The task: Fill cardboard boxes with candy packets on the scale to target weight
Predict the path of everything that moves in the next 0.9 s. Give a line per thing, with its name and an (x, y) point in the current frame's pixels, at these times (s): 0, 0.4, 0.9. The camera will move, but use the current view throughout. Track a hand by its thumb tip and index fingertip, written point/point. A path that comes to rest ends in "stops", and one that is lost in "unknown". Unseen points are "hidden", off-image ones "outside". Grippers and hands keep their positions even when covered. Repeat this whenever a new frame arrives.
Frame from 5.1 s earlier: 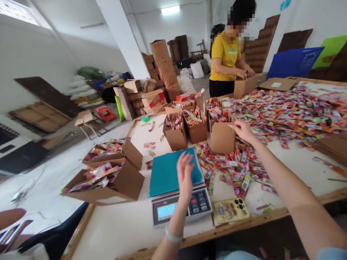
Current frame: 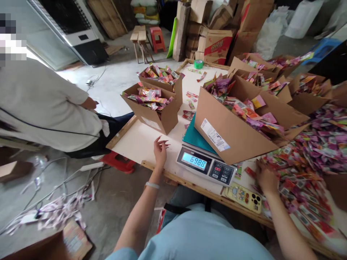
handful of green and orange candy packets: hidden outside (250, 108)
right hand: (254, 167)/(252, 163) outside unknown

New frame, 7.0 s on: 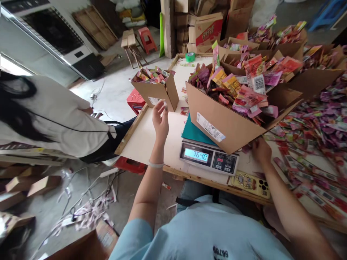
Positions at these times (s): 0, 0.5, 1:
handful of green and red candy packets: hidden outside (231, 84)
right hand: (252, 144)/(253, 137) (346, 77)/(330, 73) (252, 130)/(262, 125)

